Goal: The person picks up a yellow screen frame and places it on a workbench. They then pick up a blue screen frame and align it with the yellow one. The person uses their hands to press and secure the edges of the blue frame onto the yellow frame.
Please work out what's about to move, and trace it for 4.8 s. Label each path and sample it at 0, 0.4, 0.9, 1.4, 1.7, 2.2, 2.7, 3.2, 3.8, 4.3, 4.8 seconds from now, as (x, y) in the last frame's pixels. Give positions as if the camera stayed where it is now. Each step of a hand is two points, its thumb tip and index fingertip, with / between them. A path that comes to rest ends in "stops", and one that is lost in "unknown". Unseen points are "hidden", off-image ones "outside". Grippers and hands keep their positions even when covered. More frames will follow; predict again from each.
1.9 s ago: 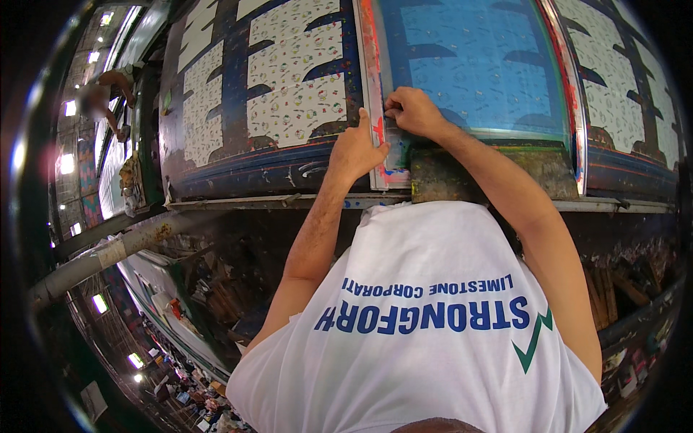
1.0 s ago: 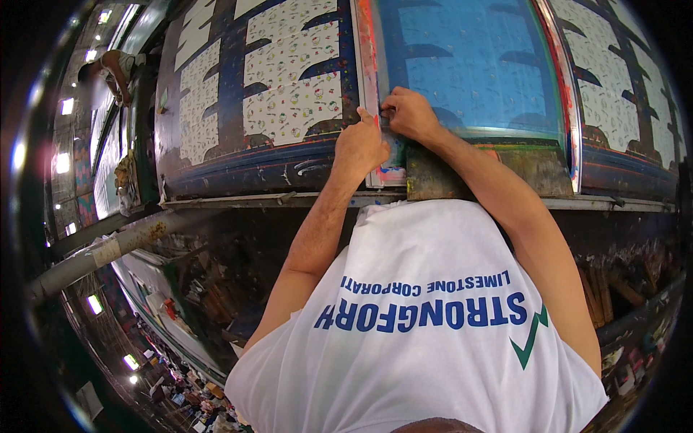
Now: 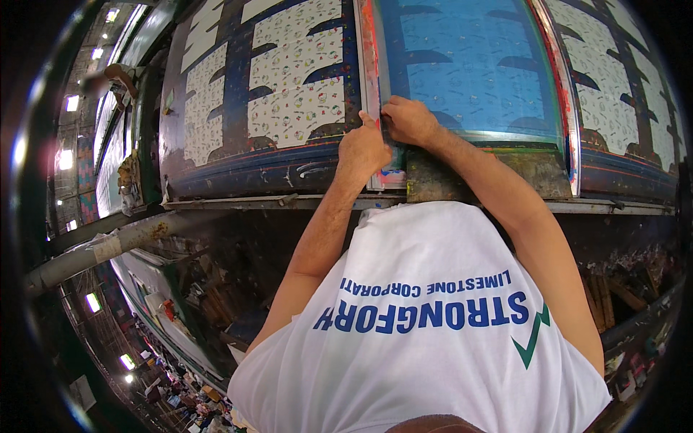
left hand: (384, 148)/(359, 113) (385, 149)/(360, 115) (372, 137)/(362, 120) (373, 125)/(360, 104) (375, 135)/(360, 108) stops
right hand: (388, 122)/(389, 117) (387, 114)/(388, 107) (393, 98)/(399, 101) (392, 110)/(390, 107) (391, 116)/(386, 113) (392, 116)/(386, 109) (387, 114)/(386, 101) (387, 113)/(386, 105) (390, 109)/(387, 103) (389, 110)/(384, 103) (393, 117)/(388, 110)

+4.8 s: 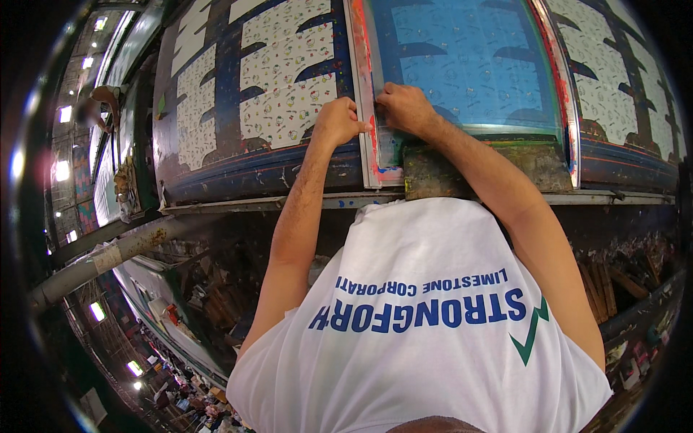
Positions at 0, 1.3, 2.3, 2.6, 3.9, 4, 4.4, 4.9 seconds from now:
right hand: (388, 112)/(382, 105) (381, 83)/(376, 75) (385, 102)/(379, 94) (385, 96)/(376, 88) (386, 95)/(375, 87) (385, 95)/(376, 86) (382, 90)/(376, 83) (382, 82)/(377, 74)

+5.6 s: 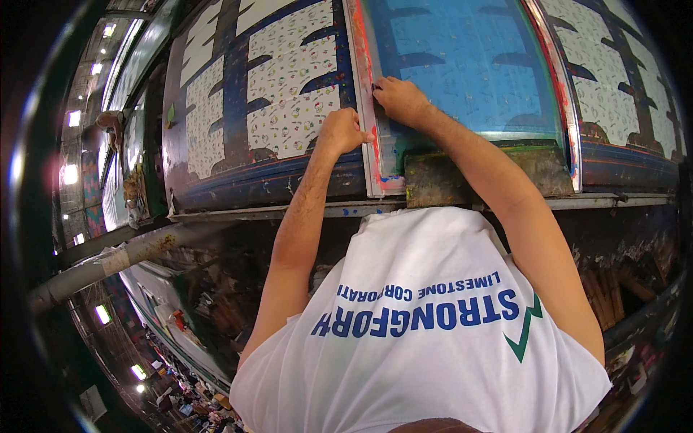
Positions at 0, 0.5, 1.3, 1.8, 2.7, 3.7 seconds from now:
right hand: (384, 102)/(382, 97) (385, 96)/(379, 88) (382, 90)/(377, 84) (380, 82)/(378, 81) (384, 90)/(379, 84) (390, 64)/(387, 69)

